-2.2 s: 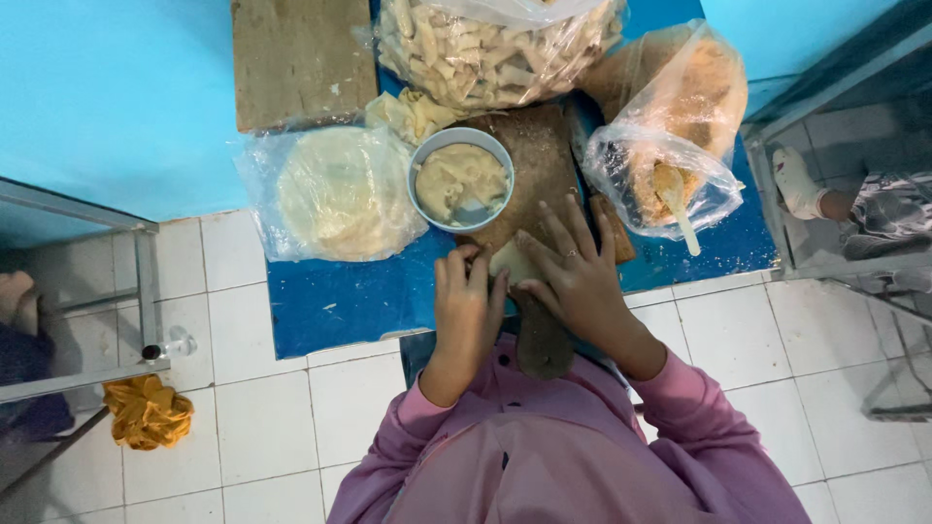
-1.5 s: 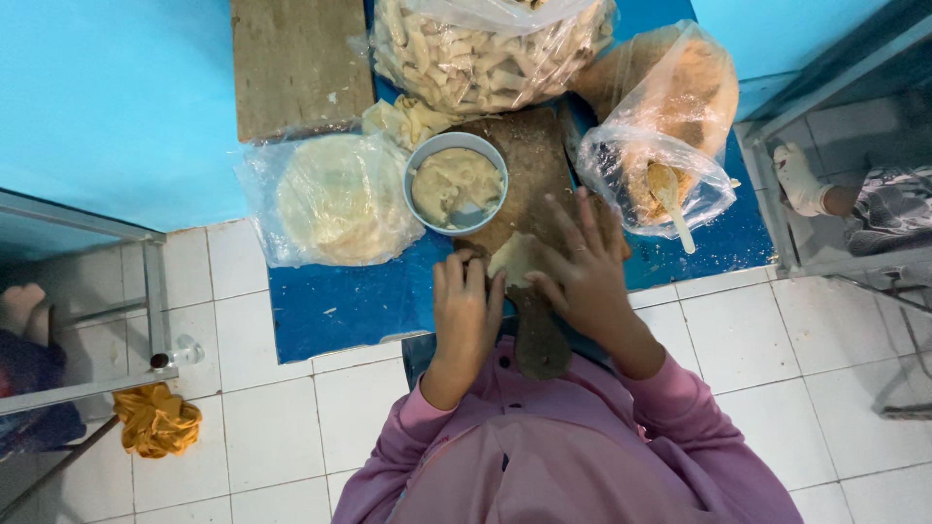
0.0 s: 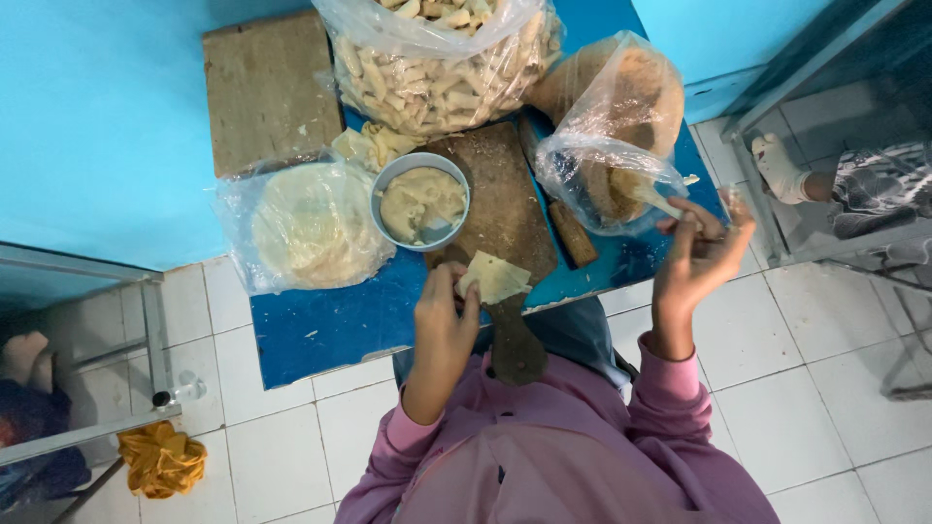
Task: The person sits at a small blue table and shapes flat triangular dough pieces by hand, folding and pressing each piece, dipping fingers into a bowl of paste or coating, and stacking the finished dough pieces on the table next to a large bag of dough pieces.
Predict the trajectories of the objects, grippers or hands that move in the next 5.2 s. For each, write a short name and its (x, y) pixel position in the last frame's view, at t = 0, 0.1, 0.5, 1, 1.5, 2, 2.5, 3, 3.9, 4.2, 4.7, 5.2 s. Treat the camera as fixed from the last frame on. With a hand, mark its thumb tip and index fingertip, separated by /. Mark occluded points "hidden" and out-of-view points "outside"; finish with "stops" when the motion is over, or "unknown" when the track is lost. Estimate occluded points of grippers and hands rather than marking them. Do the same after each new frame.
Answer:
white plastic spoon: (651, 196) (651, 204) (521, 272) (519, 279) (617, 200) stops
left hand: (473, 285)/(465, 273) (472, 287)/(463, 277) (469, 286)/(461, 280) (468, 284)/(459, 282) (481, 292)/(484, 282) (488, 296)/(493, 281) (490, 298)/(492, 282) (486, 315)/(490, 285) (490, 297)/(491, 283) (485, 295)/(488, 284) (487, 301)/(488, 285) (480, 292)/(489, 273)
right hand: (694, 211)/(722, 194) (695, 222)/(729, 204) (571, 267)/(586, 238) (571, 301)/(558, 295) (600, 247)/(628, 221) (523, 282)/(543, 238) (505, 301)/(516, 255) (511, 296)/(490, 268) (510, 299)/(499, 270) (509, 290)/(503, 248) (510, 296)/(493, 269) (508, 283)/(488, 244)

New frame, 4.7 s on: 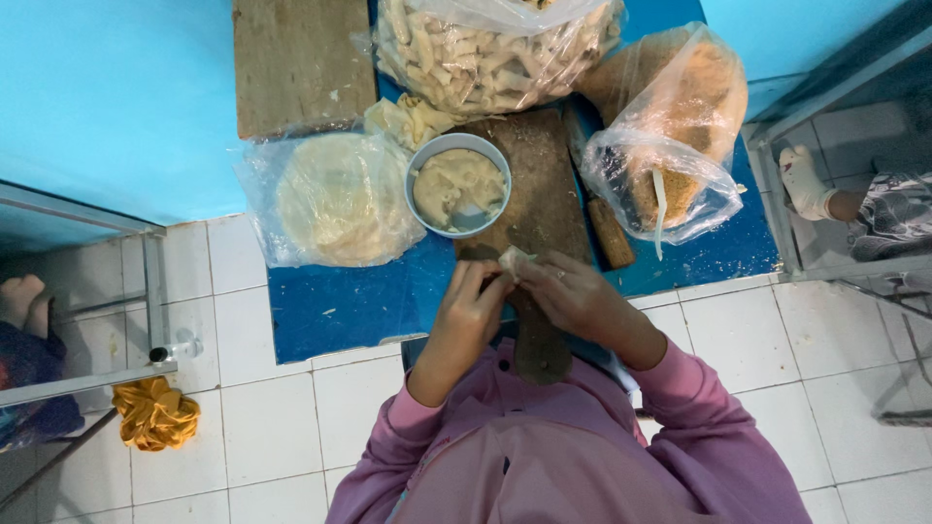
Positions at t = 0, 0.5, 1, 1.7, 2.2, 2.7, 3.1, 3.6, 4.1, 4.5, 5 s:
triangular dough wrapper: (511, 262) (512, 257) hidden hidden (524, 259) (545, 270) hidden hidden hidden hidden hidden
clear plastic wrapper bag: (332, 198) (332, 198) (332, 198) (332, 198) (332, 198) (332, 198) (332, 198) (332, 198) (332, 198) (351, 197) (388, 292)
left hand: (506, 293)/(509, 277) (499, 282)/(511, 264) (500, 272)/(503, 260) (500, 267)/(489, 237) (521, 283)/(496, 238) (533, 295)/(489, 227) (458, 263)/(427, 228) (422, 276)/(398, 255) (386, 277)/(368, 261) (324, 207)/(281, 184) (353, 335)/(371, 312)
right hand: (530, 289)/(516, 261) (528, 275)/(513, 235) (525, 273)/(506, 239) (521, 276)/(507, 239) (539, 268)/(542, 207) (551, 278)/(532, 208) outside outside outside (375, 56)/(347, 32) (383, 201)/(319, 163)

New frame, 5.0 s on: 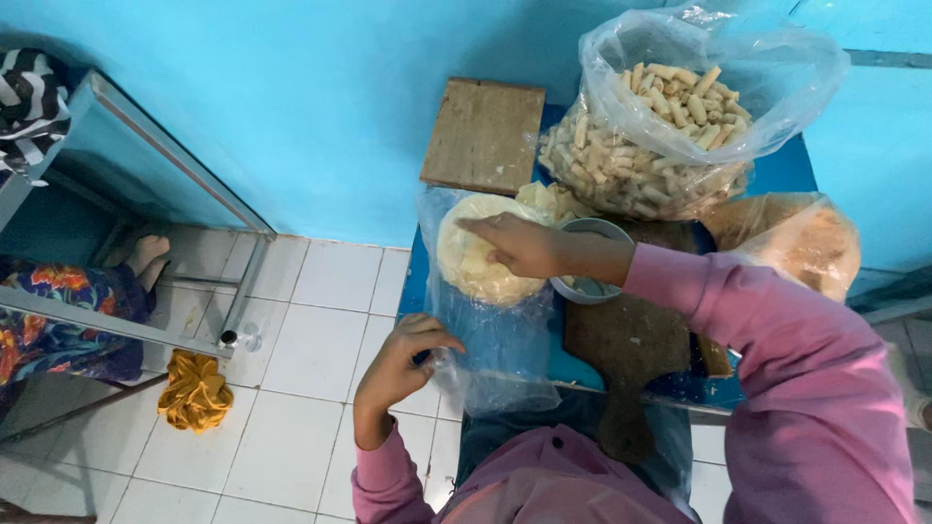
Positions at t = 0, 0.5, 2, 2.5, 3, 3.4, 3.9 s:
clear plastic wrapper bag: (488, 332) (488, 295) (481, 238) stops
stack of cut dough wrappers: (484, 268) (497, 272) (536, 322) (514, 338) stops
triangular dough wrapper: hidden hidden hidden (477, 289) (635, 344) (615, 346) (624, 349)
left hand: (431, 364)/(457, 348) (455, 304)/(458, 285) (515, 336)/(521, 315) (461, 278)/(466, 285) (629, 373)/(622, 345) (603, 350)/(601, 320) (611, 361)/(600, 335)
right hand: (492, 260)/(457, 214) (497, 270)/(473, 192) (632, 364)/(644, 325) (661, 369)/(670, 342) (684, 365)/(695, 340) (630, 368)/(644, 327) (666, 339)/(690, 316)

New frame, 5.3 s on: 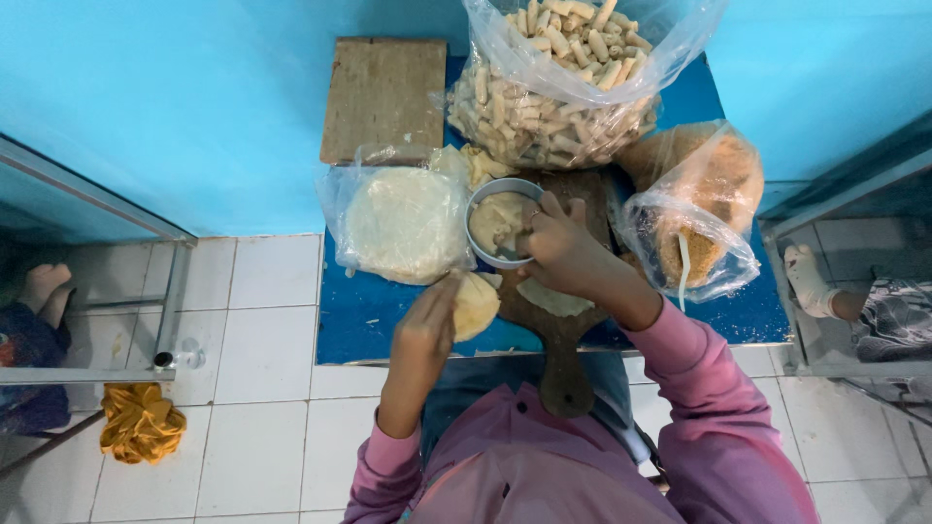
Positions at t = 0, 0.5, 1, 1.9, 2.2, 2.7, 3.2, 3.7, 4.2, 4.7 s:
white plastic spoon: (684, 262) (684, 262) (684, 262) (684, 262) (684, 262) (677, 260) (698, 263) (714, 277) (581, 316) (693, 275)
stack of cut dough wrappers: (472, 304) (476, 303) (452, 306) stops
left hand: (452, 309)/(457, 281) (468, 313)/(463, 294) (538, 301)/(526, 278) (527, 314)/(524, 307) (527, 313)/(524, 310) (524, 313)/(523, 310) (524, 314)/(522, 309) (525, 314)/(523, 297) stops
right hand: (524, 278)/(524, 255) (526, 274)/(521, 245) (596, 285)/(582, 275) (550, 316)/(550, 290) (550, 320)/(549, 293) (655, 301)/(680, 271) (705, 276)/(726, 261) (748, 297)/(775, 292) (611, 325)/(630, 309) (713, 322)/(740, 327)

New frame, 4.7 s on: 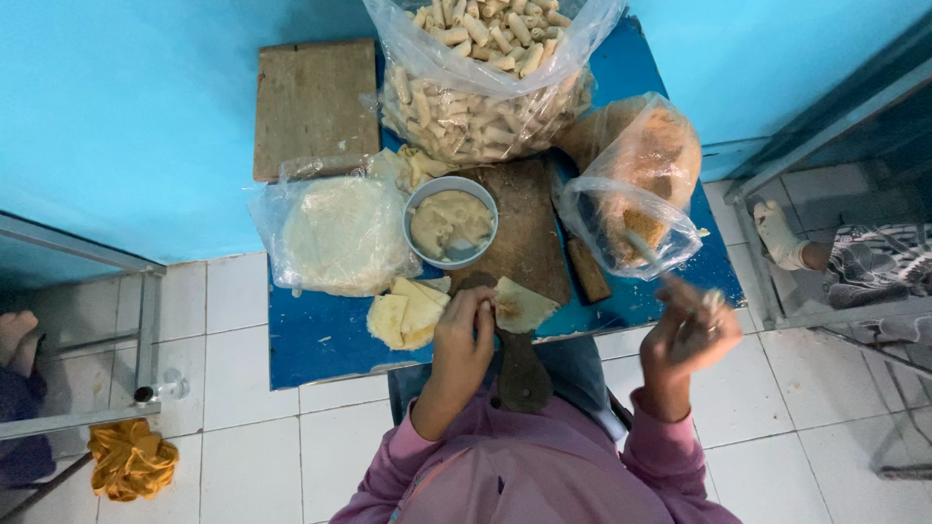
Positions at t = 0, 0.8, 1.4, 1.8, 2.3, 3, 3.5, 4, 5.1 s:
triangular dough wrapper: (521, 306) (522, 304) (516, 295) (513, 293) (512, 292) (509, 289) hidden hidden hidden
left hand: (486, 305)/(491, 296) (508, 318)/(509, 305) (505, 319)/(507, 302) (509, 337)/(508, 315) (503, 315)/(506, 303) (502, 313)/(508, 302) (496, 302)/(503, 289) (490, 294)/(495, 273) (412, 331)/(396, 317)
right hand: (674, 295)/(698, 298) (547, 303)/(560, 268) (520, 321)/(534, 291) (532, 331)/(524, 302) (527, 315)/(527, 278) (525, 309)/(517, 270) (520, 305)/(507, 272) (523, 295)/(508, 262) (481, 270)/(485, 223)

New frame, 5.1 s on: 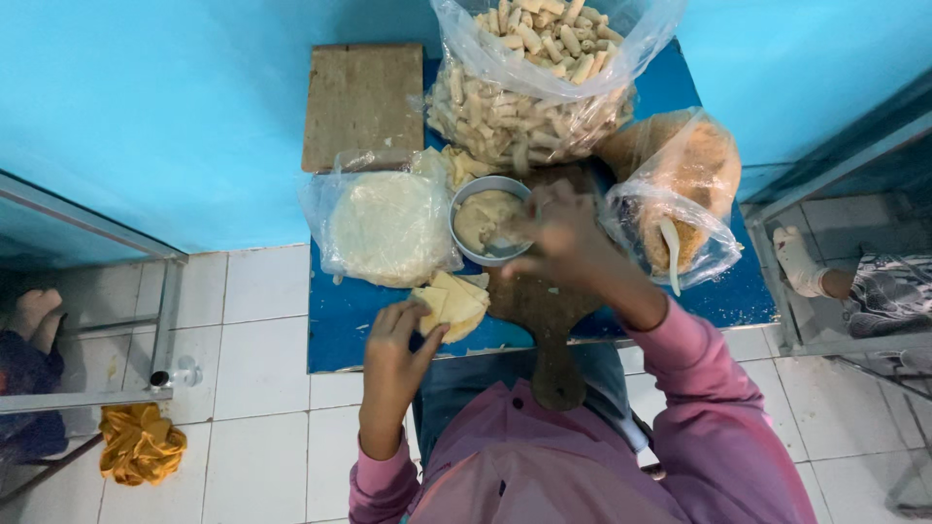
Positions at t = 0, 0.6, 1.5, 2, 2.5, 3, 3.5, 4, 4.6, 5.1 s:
white plastic spoon: (673, 249) (673, 249) (673, 249) (673, 249) (673, 249) (673, 249) (673, 249) (689, 260) (588, 302) (560, 304)
triangular dough wrapper: hidden (424, 301) (480, 300) (550, 305) (537, 307) stops
left hand: (440, 327)/(425, 312) (423, 323)/(422, 317) (480, 303)/(480, 299) (532, 312)/(527, 290) (521, 310)/(514, 298) (521, 311)/(513, 299) (518, 308)/(512, 303) (520, 313)/(510, 301) (520, 317)/(513, 300) (521, 313)/(518, 308)
right hand: (510, 272)/(517, 226) (534, 228)/(538, 193) (616, 114)/(660, 45) (592, 307)/(565, 284) (563, 320)/(542, 288) (574, 319)/(553, 295) (660, 280)/(674, 256) (705, 267)/(727, 252) (631, 300)/(644, 283) (607, 316)/(622, 304)

